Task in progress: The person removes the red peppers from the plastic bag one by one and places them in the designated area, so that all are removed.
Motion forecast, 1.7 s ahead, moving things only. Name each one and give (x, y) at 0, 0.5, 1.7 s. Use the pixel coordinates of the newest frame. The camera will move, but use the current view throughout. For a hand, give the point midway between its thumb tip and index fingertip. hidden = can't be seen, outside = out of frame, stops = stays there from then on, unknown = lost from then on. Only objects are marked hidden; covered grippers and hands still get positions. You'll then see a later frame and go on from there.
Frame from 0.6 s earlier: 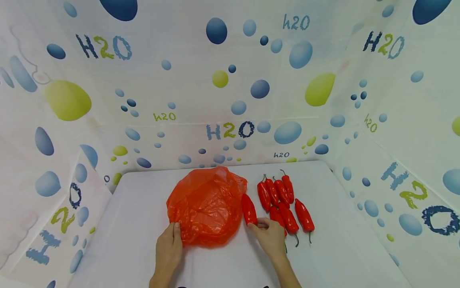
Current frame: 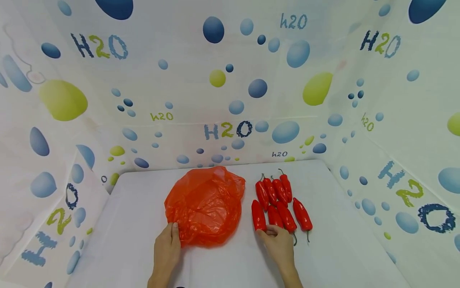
red pepper: (259, 216) (265, 222) (265, 223)
right hand: (255, 228) (260, 232) (262, 235)

